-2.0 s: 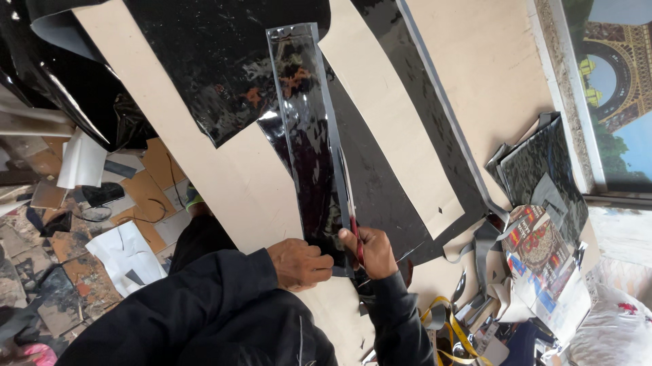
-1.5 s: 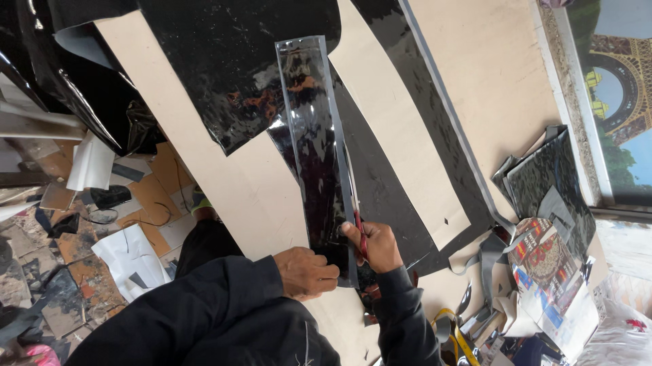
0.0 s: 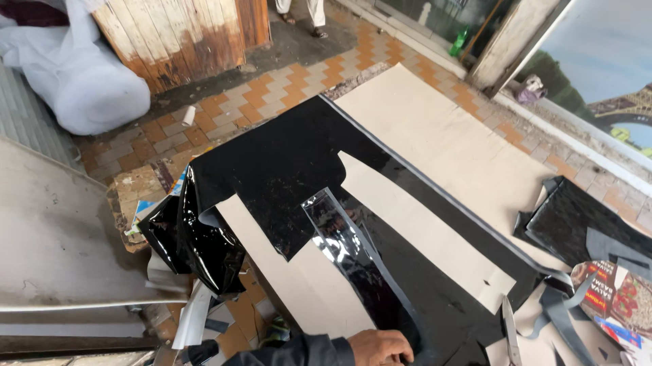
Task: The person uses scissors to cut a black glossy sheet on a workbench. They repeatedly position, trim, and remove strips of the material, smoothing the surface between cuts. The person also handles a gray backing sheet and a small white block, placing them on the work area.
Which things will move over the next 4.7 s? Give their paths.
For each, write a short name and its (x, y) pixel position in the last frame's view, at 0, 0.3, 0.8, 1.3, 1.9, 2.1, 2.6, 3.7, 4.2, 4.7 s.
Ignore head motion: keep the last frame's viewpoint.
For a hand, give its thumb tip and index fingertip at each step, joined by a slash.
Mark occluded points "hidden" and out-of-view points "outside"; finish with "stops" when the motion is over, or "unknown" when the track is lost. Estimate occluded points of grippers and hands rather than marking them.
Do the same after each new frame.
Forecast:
glossy black strip: (365, 269) (374, 304) (378, 319) (378, 311) (404, 336) (395, 346) (390, 339) (384, 335) (386, 329) (389, 334)
gray strip with chalk X: hidden hidden hidden (408, 343) (417, 282) stops
left hand: outside/(399, 361) (372, 327)/(378, 324) (333, 257)/(348, 245) (336, 253)/(344, 241) (356, 257)/(355, 253) (344, 268)/(342, 262) (341, 268)/(336, 252) (339, 270)/(333, 258) (340, 263)/(335, 253) (339, 264)/(333, 253)

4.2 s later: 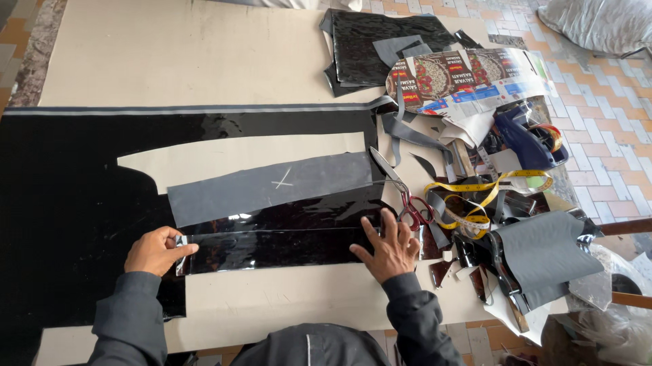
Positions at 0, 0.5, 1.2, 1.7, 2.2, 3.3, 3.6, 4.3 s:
glossy black strip: (277, 250) (284, 250) (288, 253) (284, 255) (286, 255) (300, 248) (303, 250) (301, 245)
small triangular gray scrap: (388, 273) (383, 281) (392, 288) (418, 286) (427, 291) hidden hidden hidden
left hand: (196, 247)/(184, 244) (197, 249)/(184, 245) (207, 254)/(193, 248) (201, 258)/(186, 252) (199, 257)/(183, 251) (217, 254)/(204, 255) (210, 250)/(198, 250) (208, 245)/(196, 240)
right hand: (354, 251)/(366, 223) (373, 224)/(393, 205) (403, 267)/(409, 267) (417, 292)/(427, 283) (375, 255)/(386, 257) (396, 244)/(402, 244) (391, 247)/(395, 247) (390, 244)/(394, 245)

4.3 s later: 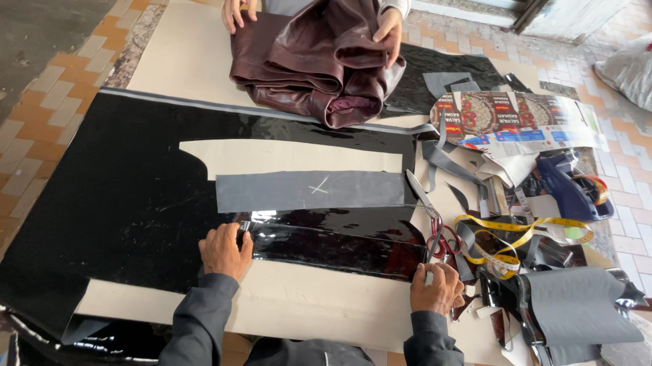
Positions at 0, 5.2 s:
glossy black strip: (331, 251) (312, 274)
curled gray backing sheet: (581, 310) (586, 344)
left hand: (248, 235)/(238, 229) (237, 261)/(228, 259)
right hand: (419, 268)/(423, 269) (604, 351)/(642, 337)

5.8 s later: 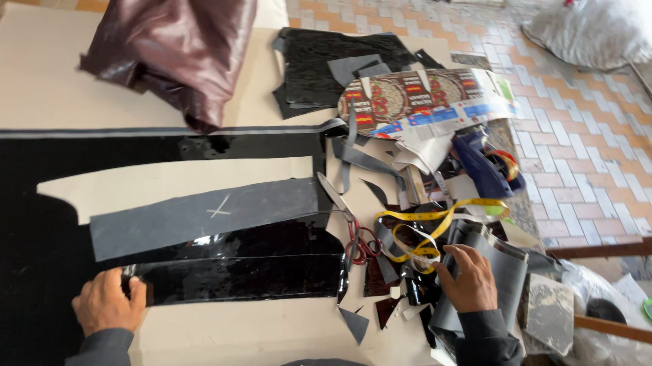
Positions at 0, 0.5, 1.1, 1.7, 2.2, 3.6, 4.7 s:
glossy black strip: (234, 279) (220, 297) (197, 293) (210, 291) (206, 293) (208, 297) (214, 299)
left hand: (135, 282)/(122, 278) (117, 301)/(103, 298) (117, 299)/(104, 297) (128, 294)/(118, 296) (123, 295)/(113, 295) (130, 299)/(110, 292) (237, 294)/(239, 289)
right hand: (437, 263)/(448, 246) (320, 228)/(317, 210) (305, 291)/(305, 264) (338, 272)/(343, 251) (341, 272)/(354, 257) (347, 278)/(362, 260) (369, 254)/(376, 236)

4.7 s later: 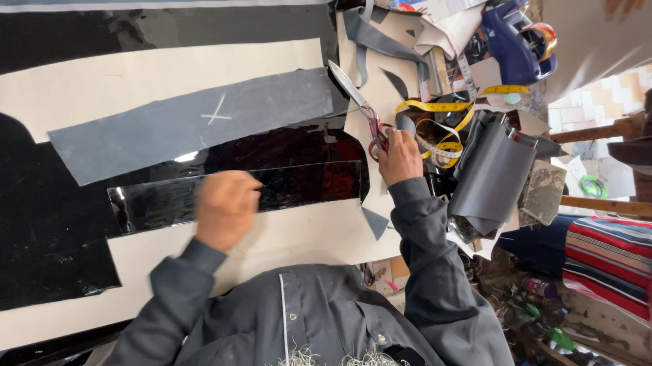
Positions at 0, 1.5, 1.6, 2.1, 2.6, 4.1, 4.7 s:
red-handled scissors: (368, 112) (365, 232) (369, 229) (371, 225) (374, 211) (399, 154) (398, 151)
left hand: (250, 193)/(252, 188) (351, 204)/(355, 166) (353, 203)/(359, 166) (347, 201)/(355, 164) (350, 200)/(356, 163) (346, 191)/(343, 172) (345, 189)/(347, 171)
right hand: (380, 151)/(389, 131) (350, 257)/(348, 268) (351, 255)/(350, 268) (350, 250)/(351, 266) (355, 231)/(356, 249) (425, 149)/(441, 149) (417, 156)/(430, 152)

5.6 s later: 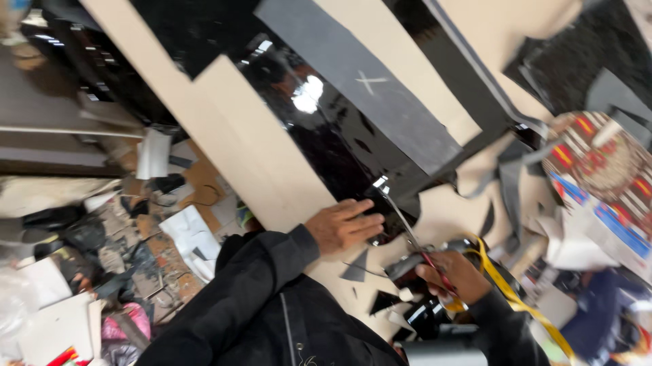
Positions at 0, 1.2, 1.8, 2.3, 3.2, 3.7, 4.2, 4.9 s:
red-handled scissors: (413, 239) (403, 232) (395, 217) (383, 196) (369, 178) (359, 165) (349, 145) (442, 279)
glossy black strip: (301, 130) (301, 130) (301, 130) (313, 128) (312, 127) (307, 122) (307, 127) (305, 145)
left hand: (360, 232)/(378, 225) (341, 167)/(317, 125) (339, 168)/(316, 125) (342, 167)/(315, 125) (344, 168)/(313, 123) (341, 169)/(311, 123) (339, 170)/(309, 122) (326, 178)/(313, 131)
right hand: (416, 268)/(422, 280) (403, 256)/(409, 267) (391, 237)/(403, 253) (382, 222)/(398, 239) (362, 199)/(383, 220) (349, 184)/(376, 205) (341, 184)/(368, 198) (415, 294)/(421, 310)

